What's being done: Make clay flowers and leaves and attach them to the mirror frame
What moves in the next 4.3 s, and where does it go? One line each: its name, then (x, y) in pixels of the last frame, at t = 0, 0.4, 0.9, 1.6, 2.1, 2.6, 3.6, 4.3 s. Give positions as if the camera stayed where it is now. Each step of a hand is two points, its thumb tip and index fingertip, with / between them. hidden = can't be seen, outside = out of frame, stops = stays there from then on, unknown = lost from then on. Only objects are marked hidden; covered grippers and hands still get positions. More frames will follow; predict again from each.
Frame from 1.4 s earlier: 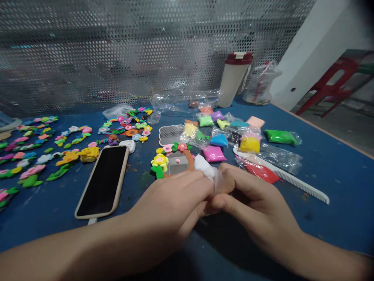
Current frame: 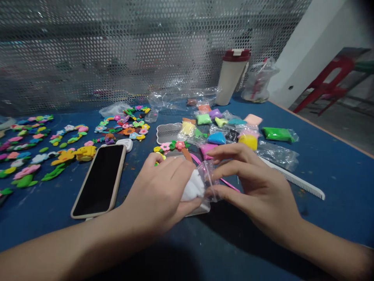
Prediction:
bag of white clay: (197, 185) (198, 189) (194, 182) (198, 191) (202, 185) (202, 190) (194, 173) (198, 183)
left hand: (198, 190)/(191, 180) (200, 195)/(193, 180) (196, 188)/(191, 173) (202, 171)/(205, 180) (210, 170)/(218, 171) (210, 175)/(218, 185) (201, 181)/(200, 170) (207, 192)/(208, 178)
right hand: (208, 187)/(212, 186) (206, 187)/(204, 191) (220, 172)/(223, 177) (217, 171)/(225, 140) (220, 167)/(230, 132) (222, 168)/(237, 128) (217, 168)/(213, 167) (209, 180)/(211, 181)

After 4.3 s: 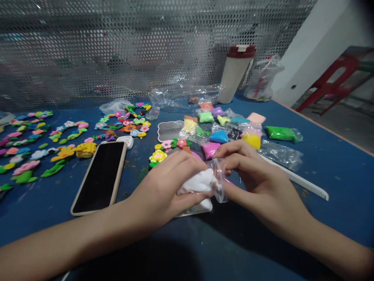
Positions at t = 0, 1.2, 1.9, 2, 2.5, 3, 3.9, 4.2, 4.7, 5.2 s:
bag of white clay: (201, 182) (195, 174) (196, 175) (196, 175) (197, 178) (200, 183) (194, 177) (199, 193) (192, 206) (190, 218)
left hand: (210, 192)/(212, 177) (201, 183)/(193, 161) (197, 183)/(200, 157) (196, 184)/(200, 160) (202, 187)/(204, 162) (197, 190)/(206, 166) (203, 186)/(203, 166) (205, 177)/(206, 186) (209, 177)/(202, 192) (209, 185)/(207, 197)
right hand: (213, 179)/(215, 181) (220, 160)/(218, 157) (219, 173)/(221, 173) (216, 175)/(217, 176) (212, 175)/(213, 175) (213, 184)/(216, 183) (208, 178)/(206, 189) (209, 198)/(211, 217) (205, 209)/(230, 220) (205, 203)/(220, 221)

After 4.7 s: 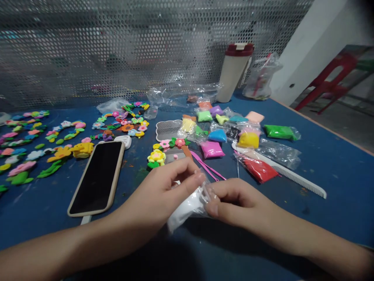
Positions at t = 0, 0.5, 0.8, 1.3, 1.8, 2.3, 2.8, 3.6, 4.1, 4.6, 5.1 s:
bag of white clay: (189, 206) (187, 218) (196, 226) (197, 219) (202, 173) (206, 146) (208, 128) stops
light blue clay flower: (186, 205) (186, 205) (186, 205) (186, 205) (186, 205) (186, 205) (186, 205) (186, 205) (186, 200) (191, 198) (190, 194)
left hand: (207, 176)/(199, 191) (206, 184)/(205, 197) (208, 189)/(207, 204) (210, 177)/(207, 193) (225, 116)/(224, 118) (235, 121)/(226, 110) (173, 194)/(176, 206) (184, 218)/(187, 192) (182, 208)/(187, 188) (184, 195)/(181, 202) (192, 201)/(186, 200)
right hand: (202, 209)/(228, 219) (202, 202)/(218, 220) (208, 201)/(235, 211) (207, 188)/(230, 200) (219, 160)/(221, 153) (219, 156)/(228, 171) (206, 172)/(210, 177) (194, 185)/(194, 192) (193, 189)/(191, 195) (191, 193)/(193, 199) (190, 191)/(193, 197)

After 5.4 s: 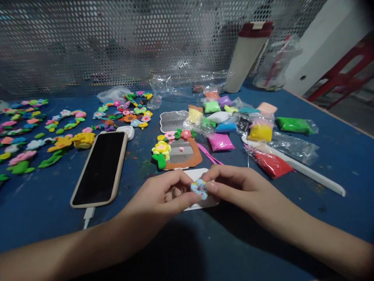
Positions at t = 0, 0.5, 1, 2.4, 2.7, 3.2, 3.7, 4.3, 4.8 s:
light blue clay flower: (199, 190) (203, 198) (200, 191) (193, 184) stops
left hand: (202, 194)/(194, 197) (204, 199)/(199, 197) (199, 186)/(196, 188) (198, 193)/(198, 189) (199, 196)/(200, 191) (199, 192)/(198, 188) (201, 188)/(195, 187) (201, 186)/(196, 188) (202, 190)/(196, 189)
right hand: (203, 183)/(204, 193) (201, 186)/(208, 198) (201, 184)/(208, 199) (204, 192)/(197, 194) (204, 187)/(193, 188) (208, 191)/(189, 179) (209, 178)/(199, 177) (196, 191)/(205, 191) (197, 193)/(202, 192)

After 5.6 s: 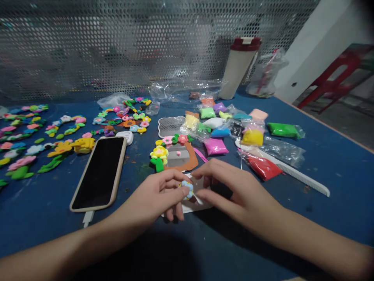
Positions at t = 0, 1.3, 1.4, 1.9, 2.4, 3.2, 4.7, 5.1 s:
long thin metal wire: (241, 160) (266, 140) (263, 140) (248, 139) (233, 137) (234, 134) (240, 137) (243, 137)
left hand: (199, 190)/(191, 188) (194, 236)/(178, 230) (193, 220)/(177, 216) (187, 209)/(171, 202) (186, 205)/(191, 185) stops
right hand: (201, 187)/(193, 179) (265, 124)/(263, 139) (260, 125)/(263, 136) (203, 173)/(205, 179) (195, 181)/(198, 189) (196, 181)/(196, 188) (196, 185)/(196, 193) (197, 188)/(194, 195)

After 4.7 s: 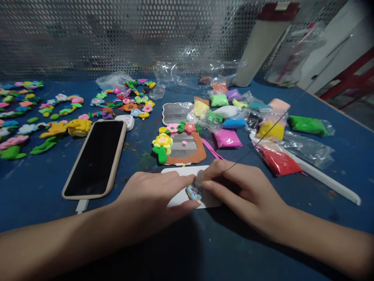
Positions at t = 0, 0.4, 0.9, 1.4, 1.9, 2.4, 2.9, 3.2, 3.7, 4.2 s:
long thin metal wire: (275, 123) (279, 123) (270, 120) (271, 119) (268, 119) (267, 130) (269, 128) (269, 129) (260, 122) (273, 125)

